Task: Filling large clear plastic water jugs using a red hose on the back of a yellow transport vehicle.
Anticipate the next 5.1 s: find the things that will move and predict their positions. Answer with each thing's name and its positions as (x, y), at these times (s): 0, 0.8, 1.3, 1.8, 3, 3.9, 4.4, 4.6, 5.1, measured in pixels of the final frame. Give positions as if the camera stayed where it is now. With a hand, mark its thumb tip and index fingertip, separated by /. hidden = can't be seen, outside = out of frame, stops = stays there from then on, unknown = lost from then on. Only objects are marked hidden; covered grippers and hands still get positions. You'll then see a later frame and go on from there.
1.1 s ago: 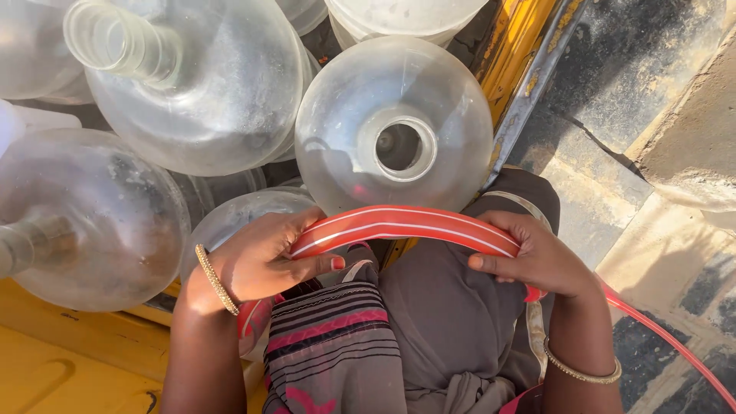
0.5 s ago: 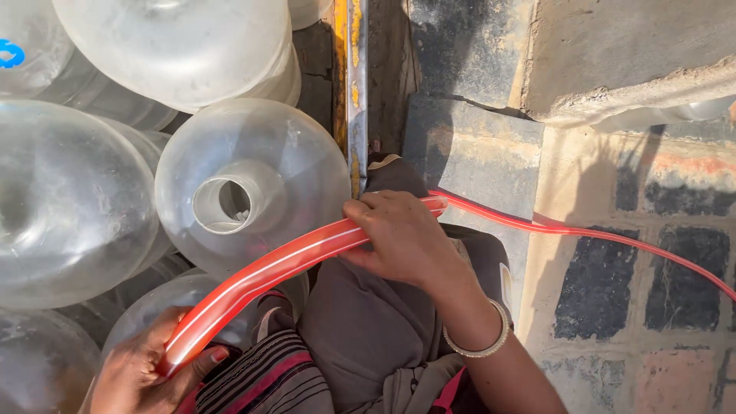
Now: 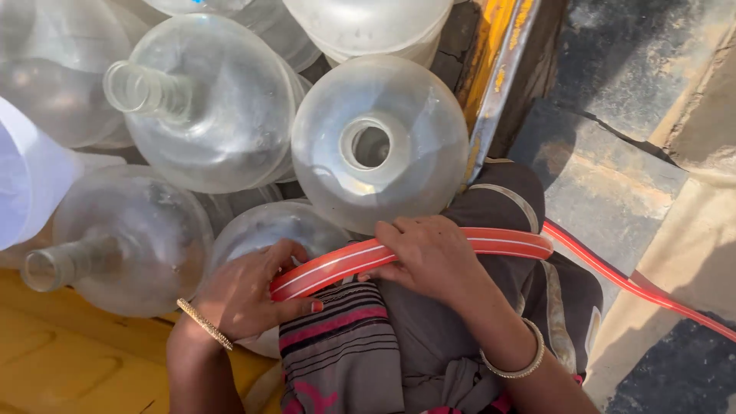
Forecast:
red hose with white stripes: (351, 260) hidden hidden (353, 374) (290, 406) (449, 347) (510, 325) (532, 284) (307, 293)
left hand: (313, 295)/(297, 245) (202, 279)/(211, 270) (207, 274)/(214, 274) (219, 283)/(226, 281) outside/(257, 396) unknown

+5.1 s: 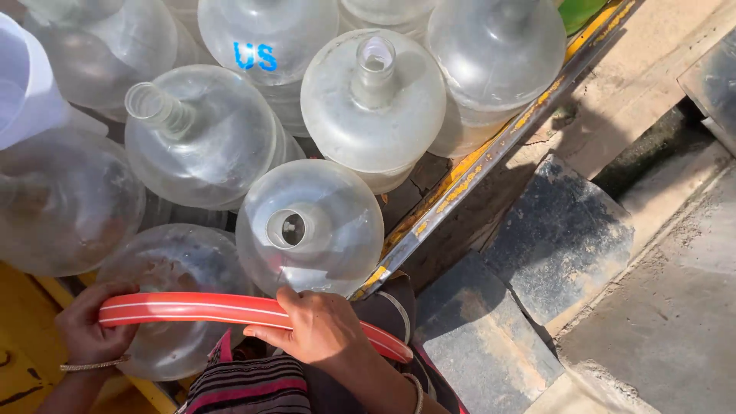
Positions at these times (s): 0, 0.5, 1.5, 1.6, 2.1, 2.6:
red hose with white stripes: (219, 308) (190, 376) outside outside outside outside
left hand: (134, 309)/(126, 293) (140, 321)/(120, 315) outside outside outside outside
right hand: (246, 348)/(290, 322) outside outside outside unknown

